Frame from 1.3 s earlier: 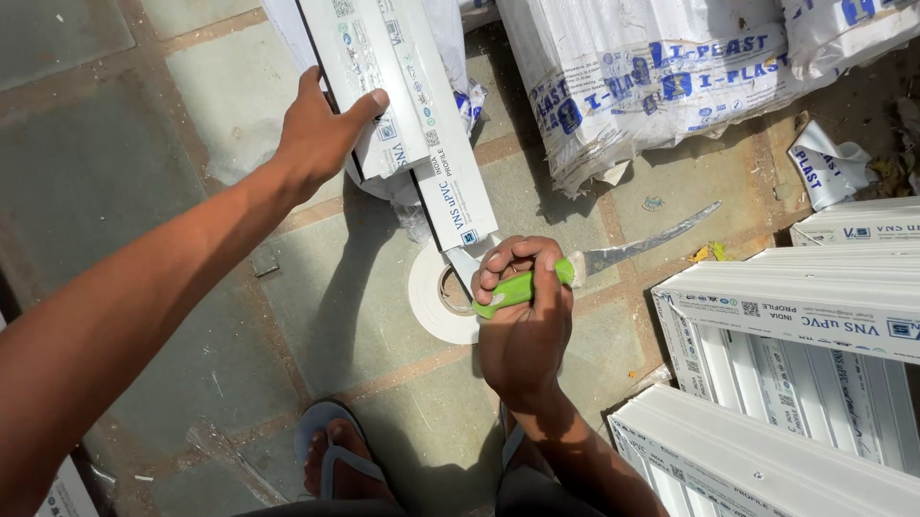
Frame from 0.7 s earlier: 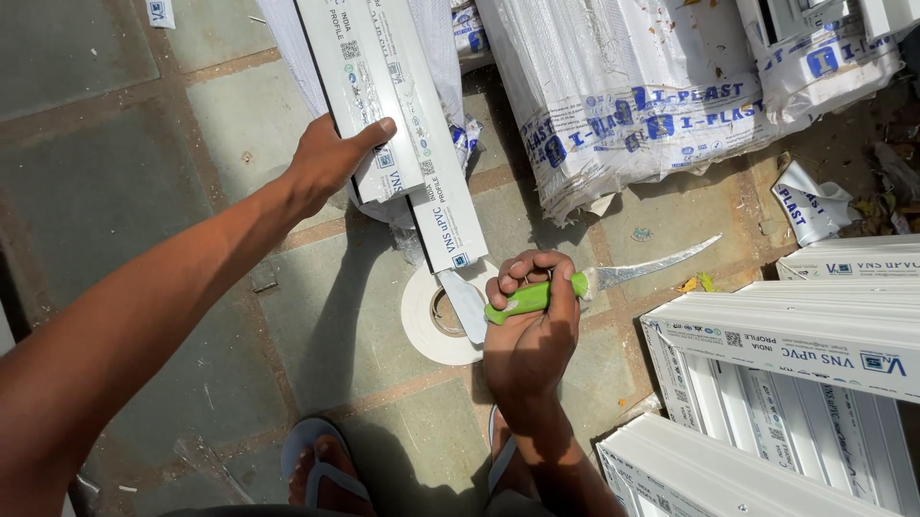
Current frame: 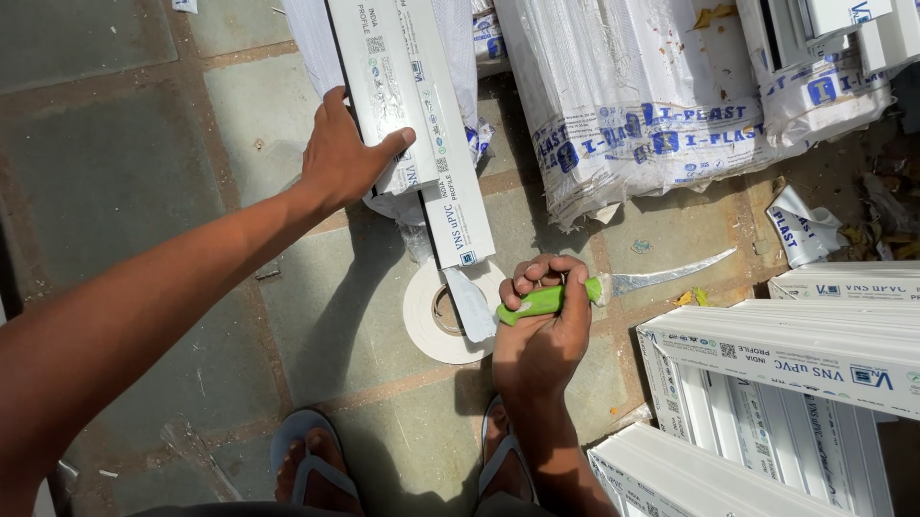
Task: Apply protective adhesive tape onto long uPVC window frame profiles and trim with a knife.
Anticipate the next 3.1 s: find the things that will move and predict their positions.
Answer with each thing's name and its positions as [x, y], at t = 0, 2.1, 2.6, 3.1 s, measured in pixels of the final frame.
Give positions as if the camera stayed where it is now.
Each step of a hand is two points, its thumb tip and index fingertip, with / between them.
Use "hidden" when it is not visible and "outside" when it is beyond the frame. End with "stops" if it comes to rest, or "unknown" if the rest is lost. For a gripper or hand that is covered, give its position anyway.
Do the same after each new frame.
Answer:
green-handled knife: [604, 287] [536, 317] [588, 417] hidden
roll of printed white tape: [451, 310] [464, 346] [515, 416] hidden
right hand: [583, 273]/[556, 268] [483, 343]/[531, 317] [536, 430]/[580, 388] unknown

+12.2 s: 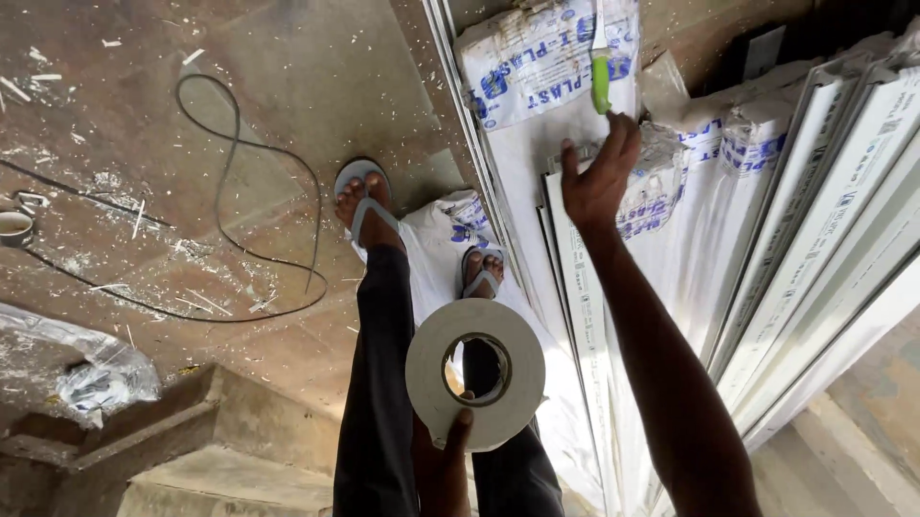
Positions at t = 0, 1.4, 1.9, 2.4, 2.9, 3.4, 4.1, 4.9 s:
roll of printed white tape: [476, 373] [415, 348] [427, 370] [425, 362] [380, 366] [392, 352] [545, 378] [552, 379]
long white uPVC profile: [578, 337] [550, 332] [536, 326] [550, 308] [544, 302] [573, 321] stops
left hand: [467, 402]/[444, 384] [419, 398]/[401, 376] [429, 400]/[408, 375] [424, 410]/[402, 385] [392, 403]/[364, 387] [403, 397]/[367, 379] [472, 412]/[460, 381] [516, 406]/[509, 388]
right hand: [578, 134]/[619, 101] [499, 187]/[557, 155] [457, 206]/[505, 158] [470, 218]/[504, 177] [415, 177]/[442, 143] [453, 223]/[489, 196] [580, 389]/[548, 377] [574, 397]/[557, 379]

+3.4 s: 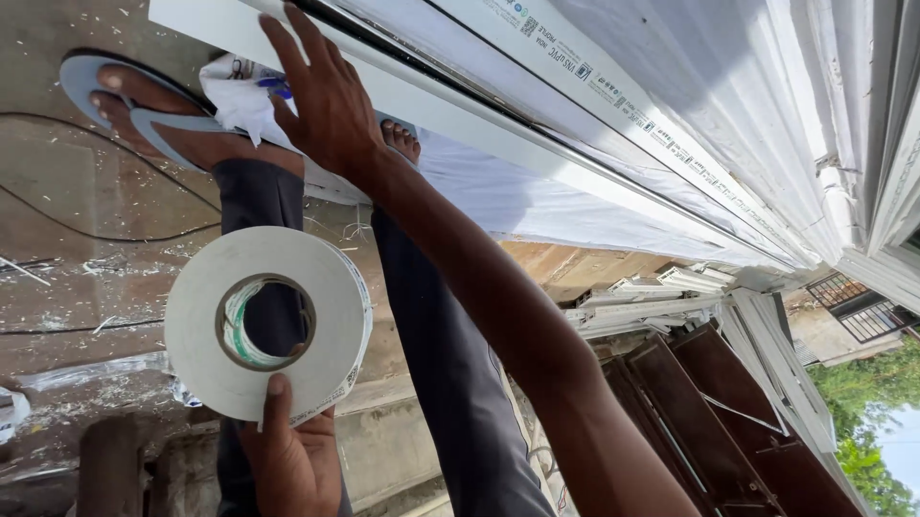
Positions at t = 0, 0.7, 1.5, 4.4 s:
roll of printed white tape: [267, 325] [480, 263] [509, 252] [403, 129]
left hand: [282, 382]/[272, 361] [372, 367]/[355, 326] [378, 358]/[385, 323] [180, 49]/[178, 72]
right hand: [286, 101]/[274, 25] [535, 256]/[491, 257] [556, 261]/[511, 250] [402, 184]/[426, 140]

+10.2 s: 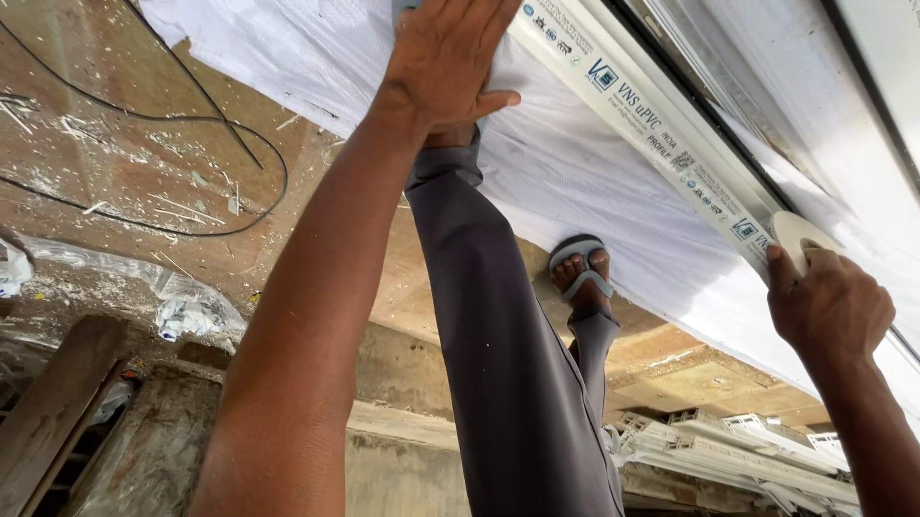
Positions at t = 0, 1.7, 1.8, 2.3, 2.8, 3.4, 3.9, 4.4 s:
roll of printed white tape: [805, 247] [796, 295] [788, 299] [784, 283] [801, 296] [814, 281] [846, 372] outside
right hand: [772, 255]/[813, 277] [741, 283]/[776, 290] [741, 290]/[778, 292] [739, 289]/[774, 312] [739, 283]/[779, 299] [778, 329]/[829, 275] [808, 386]/[831, 348] outside

